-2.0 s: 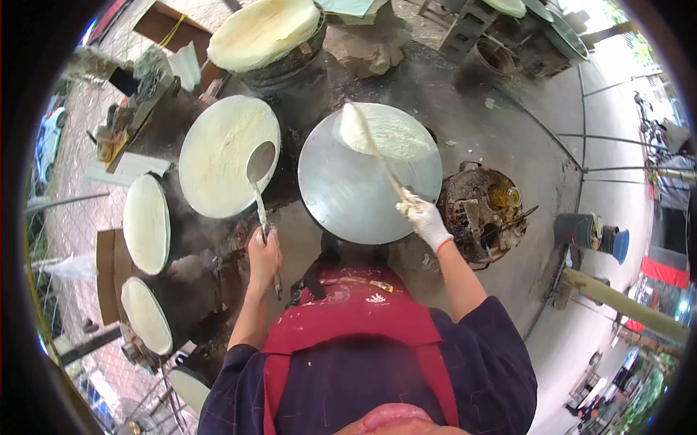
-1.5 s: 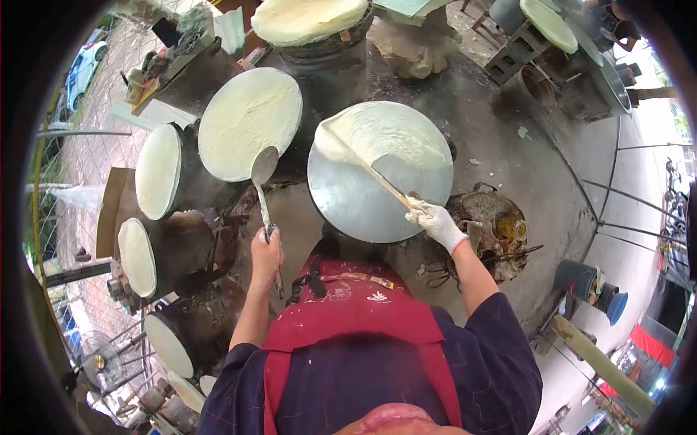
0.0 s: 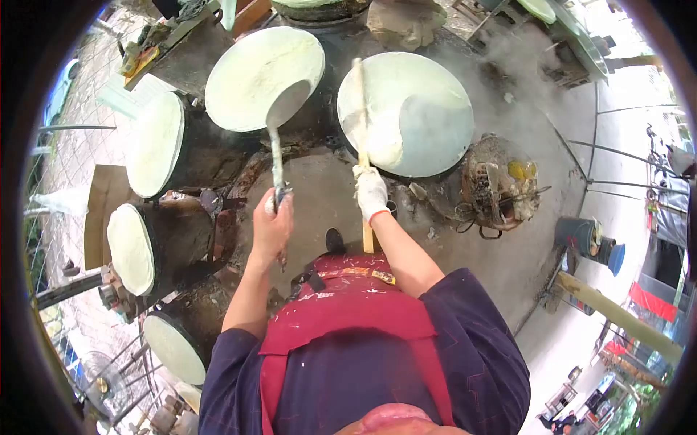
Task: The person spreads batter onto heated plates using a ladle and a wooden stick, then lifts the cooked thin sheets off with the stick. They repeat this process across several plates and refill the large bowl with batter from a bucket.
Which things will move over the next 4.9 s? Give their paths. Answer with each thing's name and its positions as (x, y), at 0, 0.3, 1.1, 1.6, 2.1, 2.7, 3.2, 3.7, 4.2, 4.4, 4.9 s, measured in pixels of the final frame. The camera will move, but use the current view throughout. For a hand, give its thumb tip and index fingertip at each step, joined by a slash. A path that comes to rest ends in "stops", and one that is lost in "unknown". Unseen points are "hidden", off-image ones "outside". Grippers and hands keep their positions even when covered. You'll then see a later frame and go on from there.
metal ladle: (276, 152) (240, 197) (327, 192) (336, 188) (374, 164) (393, 88) (379, 120) (400, 136) (300, 130) (184, 204) (122, 332)
long wooden stick: (364, 152) (413, 170) (464, 136) (444, 87) (464, 144) (447, 149) (423, 156) (402, 177) (429, 169) (312, 175) (128, 207)
thin round cooked sheet: (155, 144) (155, 144) (155, 144) (155, 144) (155, 144) (155, 144) (155, 144) (155, 144) (155, 144) (155, 144) (143, 156)
left hand: (289, 196)/(292, 198) (259, 234)/(261, 237) (348, 222)/(350, 233) (361, 224)/(363, 233) (391, 198)/(393, 208) (393, 110)/(391, 113) (382, 139)/(386, 140) (406, 146)/(408, 145) (288, 159)/(303, 165) (190, 229)/(204, 231) (130, 342)/(136, 339)
right hand: (360, 169)/(358, 174) (405, 179)/(400, 189) (469, 174)/(466, 183) (475, 116)/(478, 113) (476, 187)/(471, 176) (462, 181)/(460, 171) (433, 184)/(433, 177) (412, 205)/(407, 197) (440, 192)/(441, 179) (361, 215)/(363, 193) (144, 211)/(143, 197)

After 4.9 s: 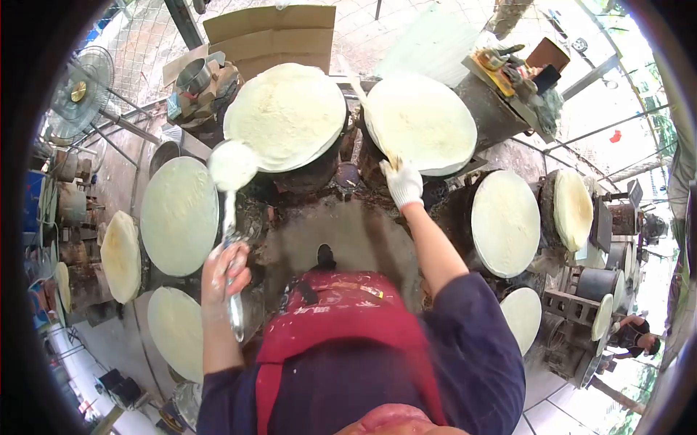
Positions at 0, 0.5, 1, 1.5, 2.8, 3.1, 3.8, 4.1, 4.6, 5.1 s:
metal ladle: (230, 212) (203, 210) (172, 221) (135, 289) outside outside outside outside outside outside
long wooden stick: (376, 130) (368, 75) (309, 10) (213, 149) (63, 281) (64, 255) (116, 226) (189, 375) (235, 423) outside
thin round cooked sheet: (420, 123) (414, 128) (263, 107) (257, 114) hidden hidden hidden hidden hidden hidden
thin round browned sheet: (284, 117) (284, 117) hidden hidden (110, 265) (91, 295) (123, 260) stops
left hand: (231, 243)/(245, 252) (199, 246)/(212, 238) (175, 253)/(185, 245) (142, 311)/(152, 304) outside outside outside outside (253, 432)/(255, 434) outside
right hand: (384, 165)/(397, 156) (412, 107)/(412, 101) (345, 23)/(345, 19) (230, 154)/(236, 144) (72, 273)/(72, 262) (70, 266)/(71, 263) (118, 242)/(114, 228) (178, 377)/(179, 369) (236, 422)/(241, 422) outside

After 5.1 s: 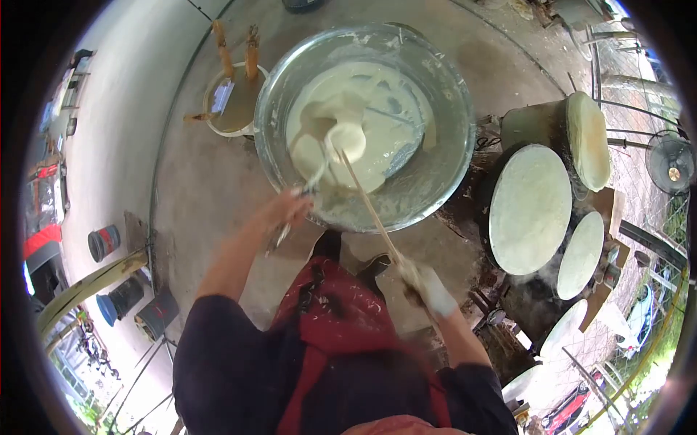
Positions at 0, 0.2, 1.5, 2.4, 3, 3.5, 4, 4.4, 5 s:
metal ladle: (318, 176) (328, 193) (363, 179) (332, 291) (389, 296) (542, 351) (578, 378) (575, 350) (601, 320)
long wooden stick: (378, 223) (404, 254) (389, 270) (343, 335) (450, 343) (504, 362) (521, 388) (552, 360) (558, 356)
left hand: (312, 198)/(309, 206) (312, 213)/(306, 216) (352, 184)/(345, 180) (321, 287)/(328, 301) (398, 291)/(399, 305) (538, 348)/(529, 359) (577, 377)/(570, 380) (572, 352)/(569, 351) (593, 326)/(591, 325)
right hand: (403, 268)/(396, 263) (422, 307)/(415, 299) (394, 275)/(384, 284) (336, 377)/(341, 362) (403, 381)/(422, 368) (470, 384)/(477, 377) (506, 393)/(509, 393) (545, 363)/(542, 364) (551, 361)/(550, 359)

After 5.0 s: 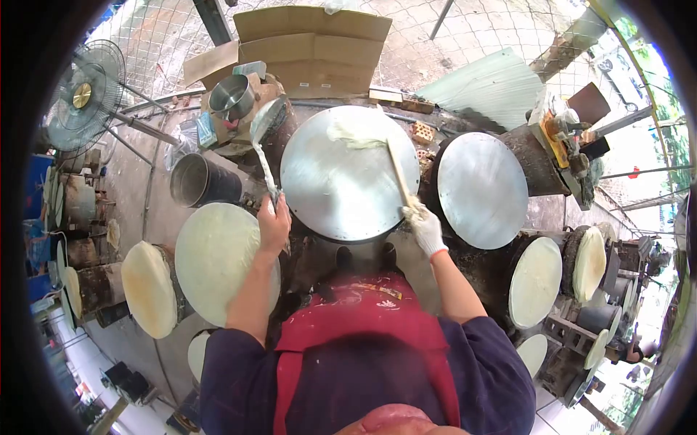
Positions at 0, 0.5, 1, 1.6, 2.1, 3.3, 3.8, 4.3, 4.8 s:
metal ladle: (266, 172) (263, 221) (278, 238) (282, 246) (295, 220) (260, 302) (305, 301) (324, 284) (334, 278)
long wooden stick: (400, 176) (372, 171) (360, 158) (359, 152) (356, 165) (333, 242) (379, 222) (400, 178) (433, 190)
left hand: (282, 196)/(284, 201) (282, 241)/(287, 247) (302, 254)/(307, 263) (301, 256)/(304, 264) (306, 244)/(299, 249) (280, 320)/(284, 322) (328, 316)/(331, 322) (347, 304)/(350, 309) (359, 299)/(361, 304)
right hand: (405, 209)/(406, 200) (391, 194)/(388, 186) (404, 176)/(398, 165) (402, 157)/(392, 152) (399, 168)/(390, 163) (353, 259)/(358, 261) (407, 248)/(411, 249) (422, 208)/(429, 191) (434, 218)/(428, 208)

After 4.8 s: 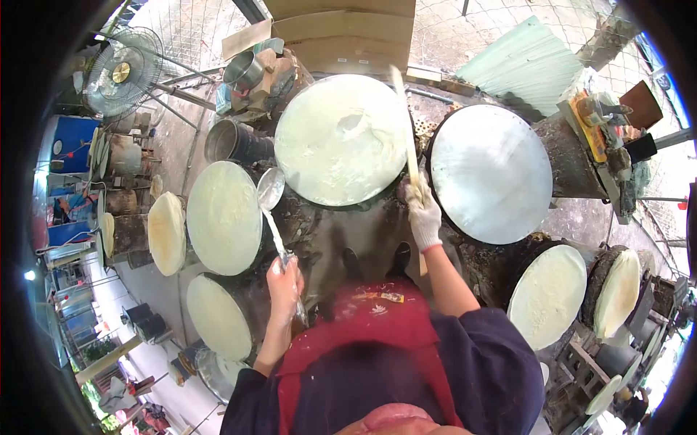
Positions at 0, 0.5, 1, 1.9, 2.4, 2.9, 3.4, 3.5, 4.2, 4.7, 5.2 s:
metal ladle: (273, 231) (279, 217) (317, 131) (347, 142) (531, 175) (466, 109) (417, 127) (420, 131) (422, 173) (423, 157) (433, 192)
long wooden stick: (412, 158) (388, 173) (394, 184) (370, 210) (537, 211) (534, 206) (510, 185) (511, 172) (516, 175) (506, 185) (505, 204)
left hand: (294, 256)/(298, 263) (297, 237)/(298, 247) (321, 148)/(317, 152) (341, 157)/(348, 175) (530, 191)/(523, 194) (456, 140)/(459, 141) (413, 157)/(410, 164) (418, 163)/(415, 171) (427, 200)/(427, 208) (425, 177)/(418, 181) (418, 225)/(409, 220)
right hand: (408, 189)/(406, 178) (406, 201)/(400, 196) (391, 224)/(392, 215) (389, 244)/(389, 232) (518, 250)/(522, 251) (515, 234)/(518, 228) (510, 217)/(510, 209) (518, 217)/(517, 207) (535, 207)/(528, 199) (539, 213)/(531, 208) (535, 230)/(527, 224)

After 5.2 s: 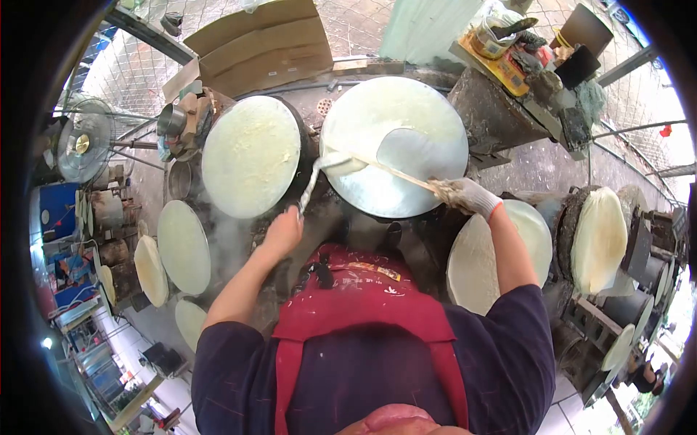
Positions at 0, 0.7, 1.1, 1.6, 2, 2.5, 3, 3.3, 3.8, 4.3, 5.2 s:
metal ladle: (311, 185) (228, 189) (229, 205) (264, 226) (279, 217) (283, 221) (307, 224) (337, 166) (341, 167) (294, 162) (437, 246)
long wooden stick: (397, 174) (356, 193) (363, 193) (426, 187) (440, 169) (453, 182) (429, 200) (426, 187) (382, 206) (381, 208) (521, 322)
left hand: (303, 218)/(295, 216) (234, 217)/(234, 221) (238, 231)/(239, 237) (276, 251)/(279, 259) (289, 244)/(291, 251) (293, 248)/(294, 257) (316, 249)/(318, 256) (345, 182)/(342, 190) (348, 178)/(345, 182) (283, 165)/(286, 175) (382, 262)/(411, 286)
right hand: (440, 192)/(434, 187) (346, 202)/(347, 206) (360, 222)/(364, 228) (426, 227)/(428, 233) (440, 210)/(453, 203) (437, 214)/(447, 200) (430, 235)/(426, 229) (432, 228)/(429, 220) (381, 239)/(381, 228) (370, 242)/(374, 233) (504, 316)/(512, 320)

